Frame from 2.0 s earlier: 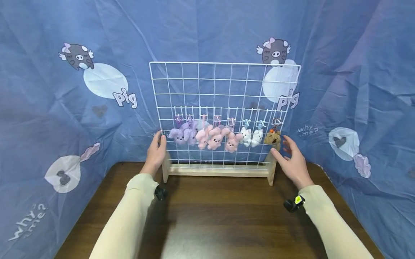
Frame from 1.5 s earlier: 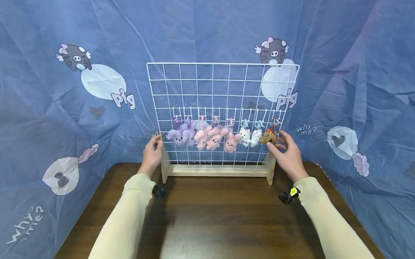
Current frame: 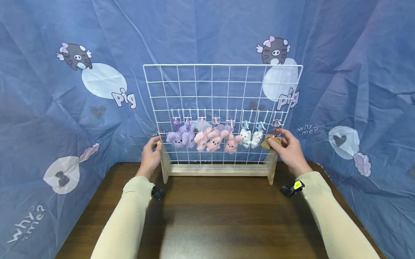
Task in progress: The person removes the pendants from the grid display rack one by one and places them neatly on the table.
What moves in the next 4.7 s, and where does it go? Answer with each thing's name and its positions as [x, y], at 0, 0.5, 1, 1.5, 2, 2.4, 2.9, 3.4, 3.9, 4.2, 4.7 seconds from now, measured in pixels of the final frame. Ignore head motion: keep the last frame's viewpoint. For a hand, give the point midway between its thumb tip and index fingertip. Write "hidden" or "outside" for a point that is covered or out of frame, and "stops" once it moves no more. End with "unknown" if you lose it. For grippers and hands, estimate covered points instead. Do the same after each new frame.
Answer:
brown capybara plush pendant: [272, 142] [272, 143] [272, 142] [272, 143] [269, 155] [267, 169] [263, 184] [263, 198] [261, 206] [260, 207] [258, 209]
right hand: [266, 134] [266, 135] [268, 132] [268, 132] [263, 144] [261, 157] [256, 172] [255, 186] [254, 192] [252, 194] [251, 196]

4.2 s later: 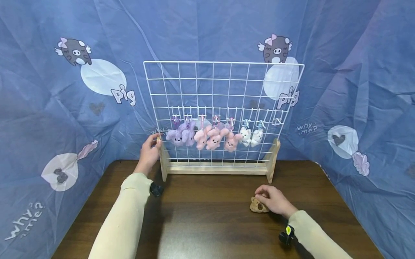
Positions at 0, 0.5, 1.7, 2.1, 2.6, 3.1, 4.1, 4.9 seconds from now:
right hand: [251, 192] [250, 194] [254, 169] [259, 150] [259, 137] [254, 134] stops

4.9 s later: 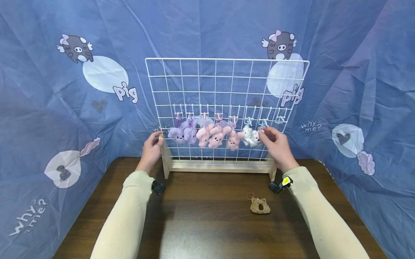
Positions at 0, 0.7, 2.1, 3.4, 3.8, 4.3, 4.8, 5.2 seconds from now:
white bear plush pendant: [256, 137] [257, 142] [254, 150] [237, 183] [237, 193] [236, 200] [236, 204] [236, 205]
right hand: [255, 130] [257, 134] [253, 140] [234, 173] [232, 181] [232, 188] [232, 192] [232, 193]

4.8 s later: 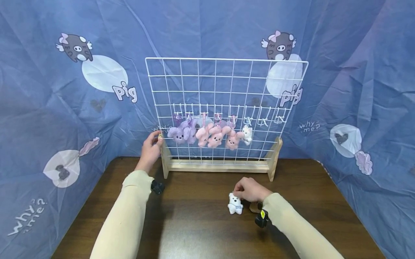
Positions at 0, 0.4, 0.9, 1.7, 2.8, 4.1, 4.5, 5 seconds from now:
white bear plush pendant: [248, 134] [248, 134] [248, 134] [248, 134] [247, 134] [244, 136] [244, 138] [246, 144]
right hand: [232, 192] [232, 192] [233, 184] [243, 153] [246, 131] [241, 130] [242, 131] [242, 134]

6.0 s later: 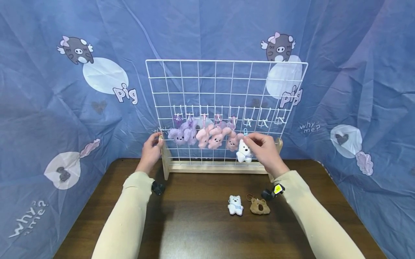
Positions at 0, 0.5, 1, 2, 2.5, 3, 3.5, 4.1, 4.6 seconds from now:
white bear plush pendant: [244, 151] [231, 161] [224, 173] [219, 192] [218, 202] [217, 204] stops
right hand: [239, 138] [229, 149] [222, 161] [216, 180] [214, 188] [213, 190] [211, 191] [212, 191] [218, 179]

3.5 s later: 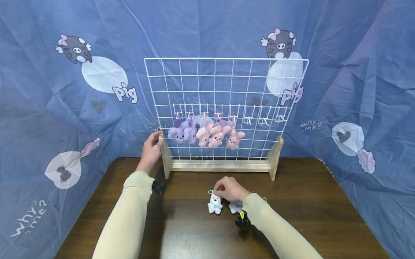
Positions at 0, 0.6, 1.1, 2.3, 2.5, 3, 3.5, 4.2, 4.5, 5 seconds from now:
pink bunny plush pendant: [234, 140] [234, 140] [234, 140] [234, 140] [233, 140] [232, 141] [231, 142] [228, 144] [230, 145] [231, 149]
right hand: [212, 190] [213, 190] [219, 178] [237, 140] [234, 138] [231, 133] stops

